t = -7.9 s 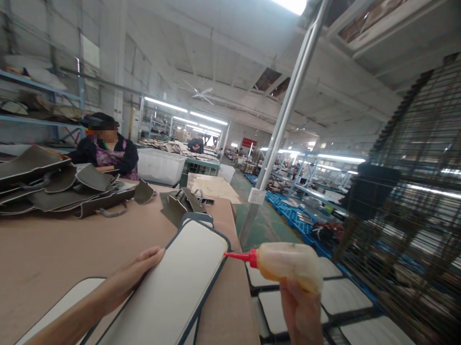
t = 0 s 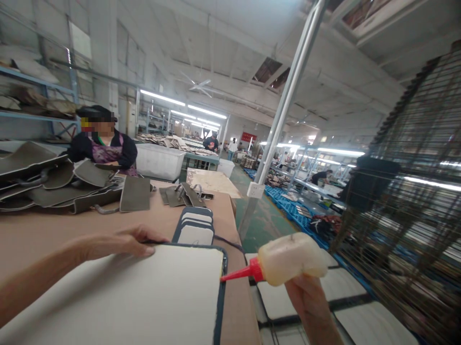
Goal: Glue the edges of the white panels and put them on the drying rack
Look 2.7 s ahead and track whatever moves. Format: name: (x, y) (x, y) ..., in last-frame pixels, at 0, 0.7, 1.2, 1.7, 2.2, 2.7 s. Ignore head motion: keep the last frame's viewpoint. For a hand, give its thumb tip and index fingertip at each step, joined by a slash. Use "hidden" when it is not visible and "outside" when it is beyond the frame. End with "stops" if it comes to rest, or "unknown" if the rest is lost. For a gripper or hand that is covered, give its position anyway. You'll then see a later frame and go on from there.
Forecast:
glue bottle with red nozzle: (287, 260) (292, 281) (289, 282) (286, 283) (283, 285) (273, 280)
white panel with dark trim: hidden (124, 303) (124, 302) (117, 297) (129, 295) (139, 292)
right hand: (295, 268)/(294, 237) (291, 290)/(284, 261) unknown

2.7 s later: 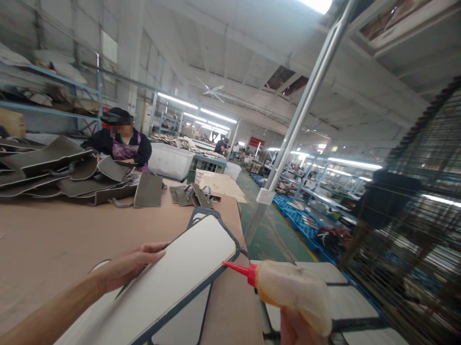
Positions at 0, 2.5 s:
glue bottle with red nozzle: (287, 288) (235, 272)
white panel with dark trim: (158, 286) (159, 272)
left hand: (169, 253)/(180, 247) (168, 233)/(168, 231)
right hand: (287, 299)/(304, 279) (236, 278)/(243, 261)

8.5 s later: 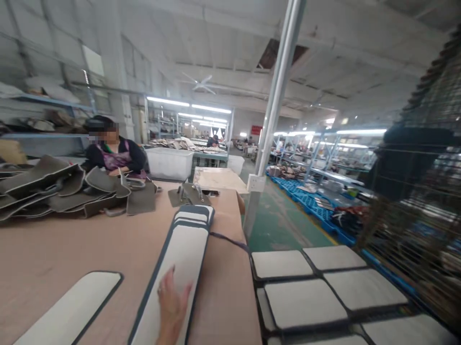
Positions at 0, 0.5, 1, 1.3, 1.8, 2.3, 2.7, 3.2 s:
glue bottle with red nozzle: hidden hidden hidden (280, 254) (268, 274) (255, 287) (265, 290) (274, 292)
white panel with dark trim: (175, 283) (175, 283) (189, 273) (113, 296) (48, 341) outside outside (17, 340)
left hand: (187, 282)/(177, 269) (175, 258)/(167, 251) (170, 255)/(173, 247) (173, 267)/(182, 261) (140, 315)/(114, 339) unknown

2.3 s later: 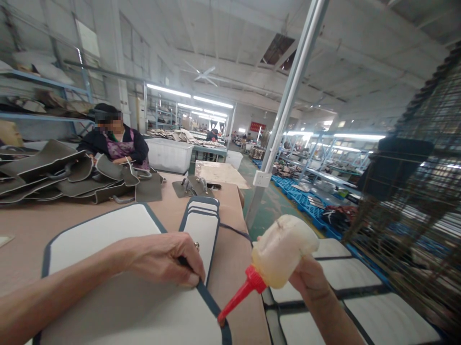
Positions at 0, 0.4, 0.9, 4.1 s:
glue bottle with red nozzle: (281, 252) (288, 254) (290, 258) hidden
white panel with dark trim: (130, 286) (126, 289) (116, 280) (166, 270)
right hand: (291, 258)/(280, 230) (297, 262)/(292, 239) (291, 271)/(290, 242) unknown

